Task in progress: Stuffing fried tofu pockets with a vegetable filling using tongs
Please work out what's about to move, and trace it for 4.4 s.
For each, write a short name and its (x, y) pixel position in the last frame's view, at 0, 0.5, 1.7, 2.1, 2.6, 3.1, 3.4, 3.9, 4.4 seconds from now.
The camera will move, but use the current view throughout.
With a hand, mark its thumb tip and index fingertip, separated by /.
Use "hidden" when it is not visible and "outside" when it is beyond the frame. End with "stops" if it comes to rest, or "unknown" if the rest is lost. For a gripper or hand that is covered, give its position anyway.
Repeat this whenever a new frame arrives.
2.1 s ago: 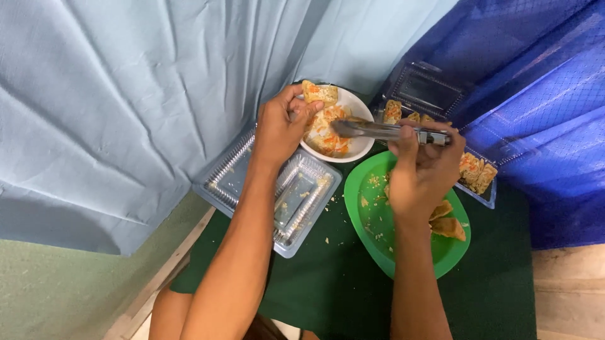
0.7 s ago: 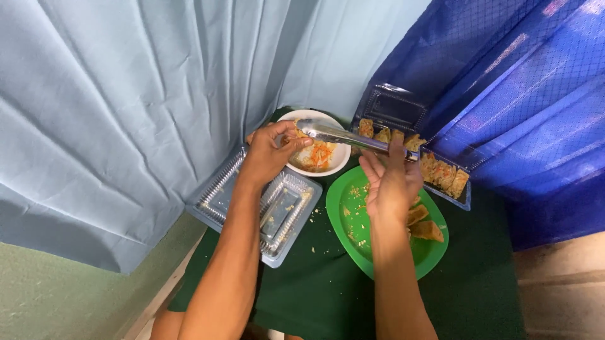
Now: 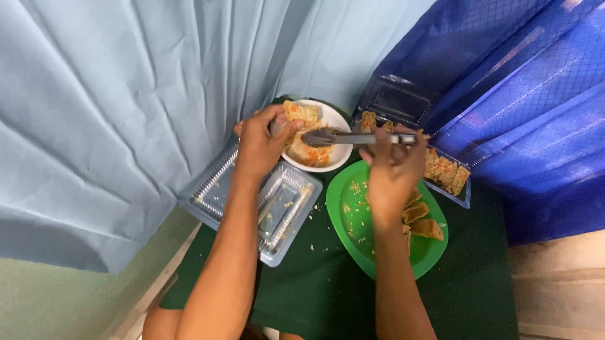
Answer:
metal tongs: (357, 138) (373, 111) (395, 107) (400, 102) (358, 122) (398, 107) (387, 108) (365, 113) (350, 118)
left hand: (305, 124)/(290, 113) (302, 120)/(286, 112) (307, 128)/(296, 110) (308, 129)/(297, 112) (296, 119)/(282, 104) (304, 127)/(293, 110) (308, 127)/(296, 110) stops
right hand: (381, 130)/(395, 128) (393, 97)/(409, 95) (440, 94)/(445, 93) (450, 94)/(451, 95) (380, 107)/(393, 106) (443, 98)/(446, 98) (431, 98)/(437, 95) (408, 108)/(401, 117) (390, 115)/(387, 127)

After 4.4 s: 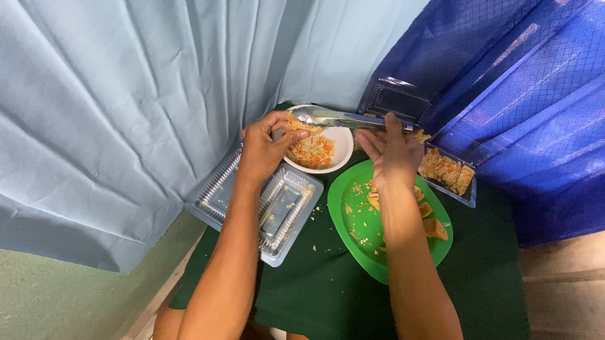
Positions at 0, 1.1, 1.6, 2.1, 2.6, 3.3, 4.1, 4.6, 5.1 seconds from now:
metal tongs: (350, 120) (380, 107) (372, 119) (348, 128) (385, 115) (372, 110) (388, 114) (363, 122) (378, 107)
left hand: (308, 130)/(298, 116) (313, 132)/(305, 112) (299, 125)/(287, 110) (301, 125)/(284, 111) (303, 128)/(290, 113) (310, 136)/(302, 119) (301, 127)/(288, 110) (301, 128)/(287, 111) (305, 131)/(294, 113)
right hand: (388, 116)/(387, 128) (420, 103)/(429, 103) (394, 106)/(409, 105) (363, 120)/(373, 110) (415, 103)/(425, 99) (417, 100)/(423, 96) (420, 101)/(432, 97) (378, 113)/(390, 108) (424, 100)/(428, 98)

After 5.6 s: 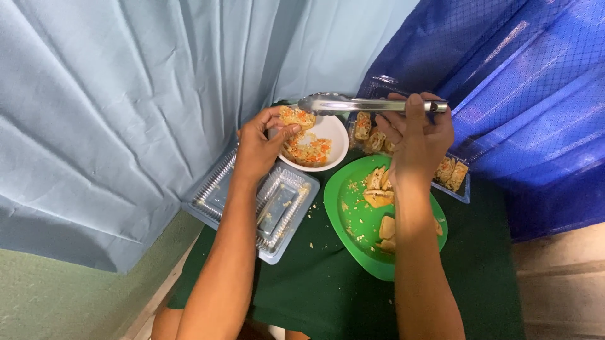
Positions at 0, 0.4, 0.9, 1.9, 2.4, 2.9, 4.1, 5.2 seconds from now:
metal tongs: (372, 105) (368, 107) (344, 118) (355, 137) (332, 152) stops
fried tofu pocket: (297, 118) (297, 117) (296, 121) (297, 116) (298, 119) (279, 177) (282, 189) (293, 193)
left hand: (301, 128)/(290, 112) (303, 128)/(292, 111) (303, 129)/(292, 112) (303, 126)/(290, 110) (300, 131)/(290, 115) (282, 190)/(277, 170) (273, 204)/(277, 166) (342, 188)/(351, 167)
right hand: (416, 97)/(421, 95) (415, 105)/(410, 111) (380, 113)/(379, 127) (381, 126)/(399, 131) (349, 158)/(368, 154) (301, 200)/(308, 180) (309, 197)/(310, 189) (350, 213)/(347, 177)

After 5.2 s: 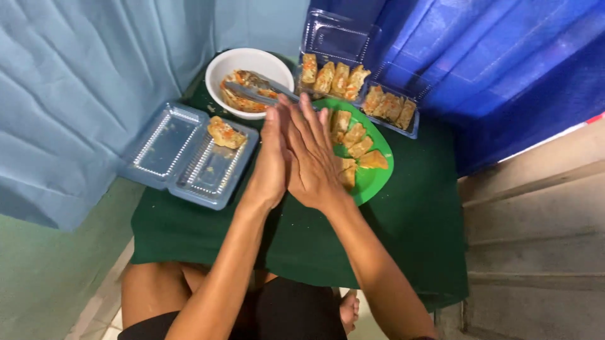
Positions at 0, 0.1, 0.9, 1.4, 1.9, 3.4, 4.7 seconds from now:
metal tongs: (265, 92) (265, 92) (265, 92) (265, 92) (265, 92) (265, 92) (291, 61)
fried tofu pocket: (346, 164) (345, 163) (341, 153) (321, 141) (324, 141) (238, 97) (226, 60)
left hand: (270, 116)/(287, 98) (267, 111)/(293, 93) (328, 155)/(334, 139) (315, 150)/(317, 125) (320, 153)/(320, 128) (239, 110)/(223, 86) (229, 67)/(217, 54)
right hand: (285, 143)/(278, 106) (301, 134)/(299, 99) (348, 156)/(343, 147) (330, 137)/(327, 127) (335, 138)/(330, 129) (328, 131)/(326, 122) (297, 34)/(315, 32)

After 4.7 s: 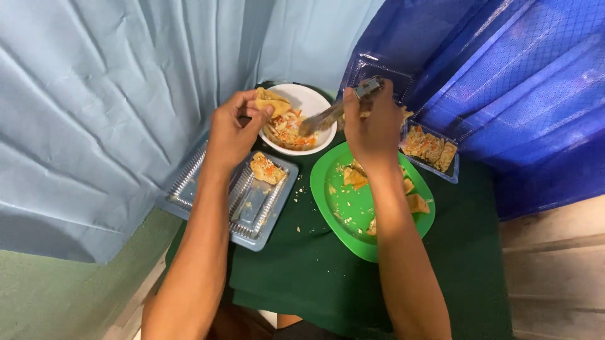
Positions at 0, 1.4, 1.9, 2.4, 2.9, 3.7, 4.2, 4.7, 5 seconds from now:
metal tongs: (338, 110) (327, 102) (330, 101) (327, 99) (350, 82) (336, 95) (329, 100) (339, 85) (335, 90)
left hand: (275, 110)/(264, 96) (263, 110)/(250, 94) (262, 111)/(249, 96) (263, 111)/(249, 96) (264, 113)/(250, 98) (263, 111)/(248, 98) (262, 111)/(248, 99) (264, 114)/(252, 100) (267, 115)/(255, 99)
right hand: (350, 88)/(364, 84) (331, 96)/(339, 87) (341, 95)/(349, 84) (333, 94)/(342, 83) (381, 77)/(382, 67) (345, 92)/(354, 80) (337, 97)/(342, 84) (375, 79)/(377, 68) (364, 81)/(367, 70)

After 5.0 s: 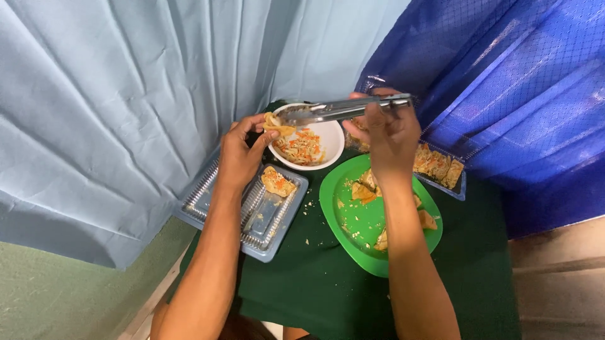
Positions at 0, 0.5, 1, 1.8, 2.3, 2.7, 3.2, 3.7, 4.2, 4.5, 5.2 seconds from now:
metal tongs: (344, 110) (329, 122) (337, 134) (365, 109) (345, 120) (366, 106) (352, 113) (351, 113) (358, 109) (349, 114) (356, 105)
right hand: (372, 102)/(374, 92) (343, 111)/(353, 102) (348, 111)/(362, 110) (378, 103)/(388, 96) (353, 113)/(362, 103) (399, 98)/(404, 88) (380, 105)/(386, 92) (375, 105)/(382, 91) (388, 101)/(396, 85) (358, 107)/(373, 103) (385, 100)/(398, 91)

